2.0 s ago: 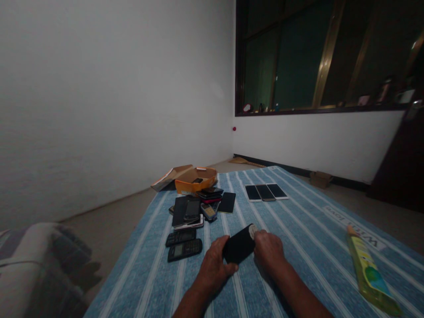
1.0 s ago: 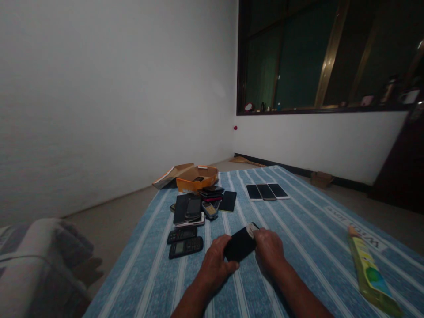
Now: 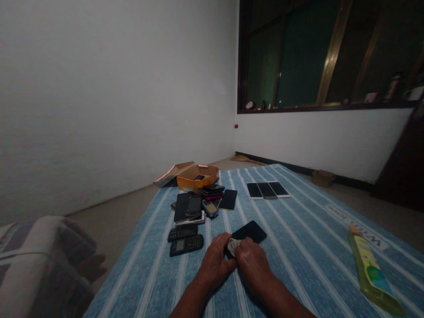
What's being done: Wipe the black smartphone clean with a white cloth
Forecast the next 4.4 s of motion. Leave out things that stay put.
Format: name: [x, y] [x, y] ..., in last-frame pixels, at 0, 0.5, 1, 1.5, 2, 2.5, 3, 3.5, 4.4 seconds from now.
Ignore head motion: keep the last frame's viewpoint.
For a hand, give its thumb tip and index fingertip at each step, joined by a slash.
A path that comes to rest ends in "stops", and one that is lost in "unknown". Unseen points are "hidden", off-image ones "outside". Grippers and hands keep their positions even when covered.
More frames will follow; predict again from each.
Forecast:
small white cloth: [233, 246] [230, 251] [229, 253] [236, 248] [232, 251] [230, 253] [229, 254] [228, 256] [230, 258]
left hand: [235, 260]/[235, 240] [234, 259]/[234, 237] [232, 259]/[234, 238] [233, 262]/[236, 242] [234, 261]/[235, 243] [233, 261]/[235, 243] [233, 261]/[234, 242] [229, 263]/[233, 242] [227, 261]/[236, 249]
right hand: [243, 252]/[236, 254] [238, 257]/[233, 259] [239, 263]/[234, 263] [245, 251]/[241, 253] [241, 254]/[236, 253] [240, 255]/[236, 256] [238, 255]/[233, 258] [237, 259]/[231, 258] [236, 263]/[230, 263]

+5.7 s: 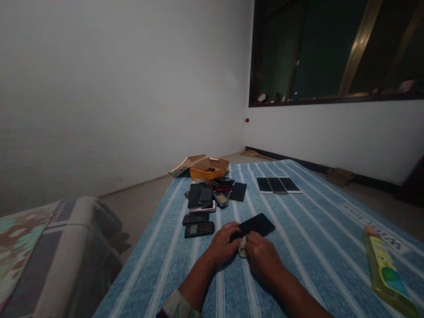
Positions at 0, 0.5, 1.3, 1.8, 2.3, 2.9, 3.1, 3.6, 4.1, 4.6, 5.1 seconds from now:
small white cloth: [242, 246] [240, 251] [251, 244] [252, 242] [247, 245] [253, 238] [255, 234] [257, 232] [252, 235] [250, 233] [242, 230]
right hand: [249, 247]/[243, 250] [249, 252]/[242, 257] [258, 243]/[254, 250] [260, 244]/[255, 249] [255, 245]/[250, 251] [262, 239]/[256, 244] [264, 238]/[257, 242] [268, 237]/[260, 239] [261, 238]/[255, 242] [260, 237]/[253, 239] [247, 233]/[243, 233]

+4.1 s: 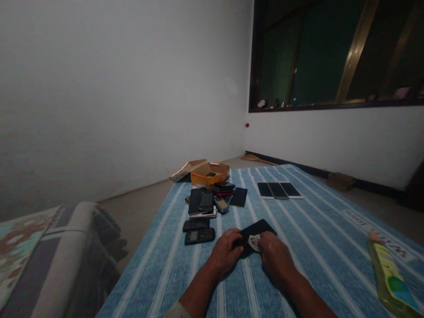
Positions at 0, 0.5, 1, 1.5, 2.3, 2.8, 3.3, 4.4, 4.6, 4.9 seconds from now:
small white cloth: [254, 242] [252, 239] [243, 236] [232, 233] [235, 234] [237, 233] [236, 234] [242, 227] [237, 232] [247, 224]
left hand: [240, 251]/[246, 242] [239, 252]/[246, 243] [238, 252]/[246, 238] [236, 242]/[230, 221] [235, 243]/[238, 231] [240, 246]/[240, 234] [239, 252]/[237, 225] [236, 256]/[235, 225] [238, 251]/[235, 225] [235, 256]/[233, 227]
right hand: [264, 245]/[257, 249] [262, 244]/[255, 246] [249, 239]/[244, 240] [237, 235]/[234, 237] [238, 233]/[236, 236] [242, 231]/[238, 235] [242, 234]/[236, 234] [251, 230]/[245, 233] [242, 236]/[237, 237] [258, 227]/[250, 229]

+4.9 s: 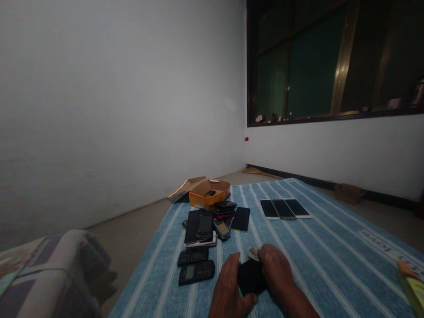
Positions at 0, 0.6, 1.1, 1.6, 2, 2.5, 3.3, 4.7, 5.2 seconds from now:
small white cloth: [254, 254] [243, 267] [241, 268] [264, 250] [254, 266] [264, 256] [265, 260] [261, 276] [255, 278]
left hand: [241, 297]/[237, 257] [246, 292]/[239, 258] [246, 289]/[240, 257] [246, 294]/[241, 254] [250, 291]/[244, 253] [254, 294]/[246, 255] [255, 293]/[248, 257] [257, 294]/[251, 269] [256, 292]/[251, 265]
right hand: [267, 257]/[258, 260] [250, 272]/[244, 275] [244, 276]/[237, 277] [276, 256]/[270, 259] [262, 274]/[259, 277] [273, 264]/[268, 265] [275, 267]/[270, 269] [271, 287]/[269, 289] [267, 289]/[264, 292]

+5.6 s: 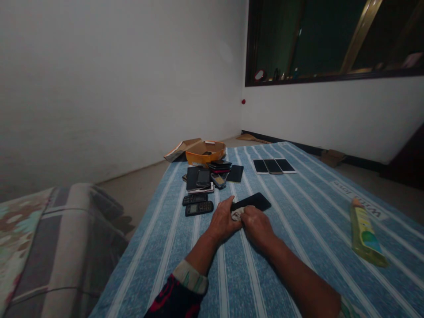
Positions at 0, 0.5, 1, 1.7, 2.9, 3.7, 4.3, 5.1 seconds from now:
small white cloth: [237, 215] [234, 213] [233, 205] [234, 205] [237, 203] [249, 196] [247, 197] [232, 210]
right hand: [244, 219]/[243, 221] [239, 216]/[237, 217] [235, 211]/[231, 211] [239, 208]/[237, 209] [244, 206]/[242, 208] [255, 200]/[251, 202] [255, 200]/[250, 201] [237, 214]/[234, 214]

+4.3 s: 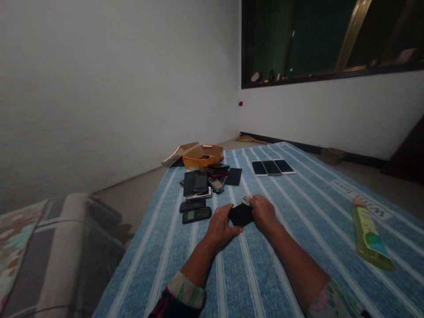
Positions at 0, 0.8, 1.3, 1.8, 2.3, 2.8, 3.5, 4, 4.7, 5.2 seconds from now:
small white cloth: [246, 201] [232, 215] [231, 212] [232, 214] [233, 216] [236, 217] [237, 212] [254, 203] [264, 200] [267, 208]
left hand: [239, 230]/[234, 205] [237, 227]/[234, 202] [237, 228]/[234, 203] [238, 225]/[235, 201] [239, 224]/[237, 203] [244, 224]/[239, 204] [246, 225]/[240, 204] [246, 226]/[240, 204] [246, 225]/[241, 207] [246, 225]/[242, 209]
right hand: [254, 204]/[249, 205] [236, 219]/[234, 219] [232, 220]/[228, 217] [233, 218]/[230, 217] [236, 221]/[238, 221] [240, 222]/[241, 224] [244, 215]/[243, 216] [262, 205]/[259, 208] [274, 205]/[270, 207] [276, 213]/[274, 216]

